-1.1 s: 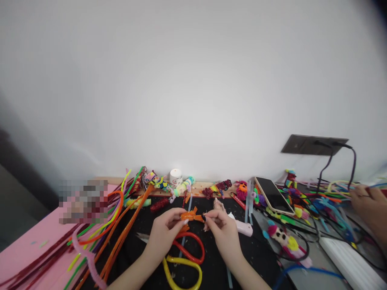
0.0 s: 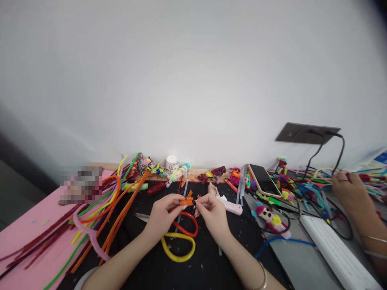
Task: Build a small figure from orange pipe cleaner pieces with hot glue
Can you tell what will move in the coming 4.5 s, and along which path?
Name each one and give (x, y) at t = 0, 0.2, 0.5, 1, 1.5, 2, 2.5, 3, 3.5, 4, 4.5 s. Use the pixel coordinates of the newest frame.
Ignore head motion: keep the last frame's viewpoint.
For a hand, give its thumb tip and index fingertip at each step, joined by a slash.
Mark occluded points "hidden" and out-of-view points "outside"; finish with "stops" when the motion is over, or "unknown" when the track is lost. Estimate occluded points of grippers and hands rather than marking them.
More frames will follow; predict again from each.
right hand: (196, 202)/(198, 205) (197, 200)/(199, 204) (199, 198)/(200, 202) (202, 196)/(204, 200) (195, 204)/(196, 207) (194, 205)/(195, 209) (198, 201)/(199, 205) (197, 203)/(198, 208) stops

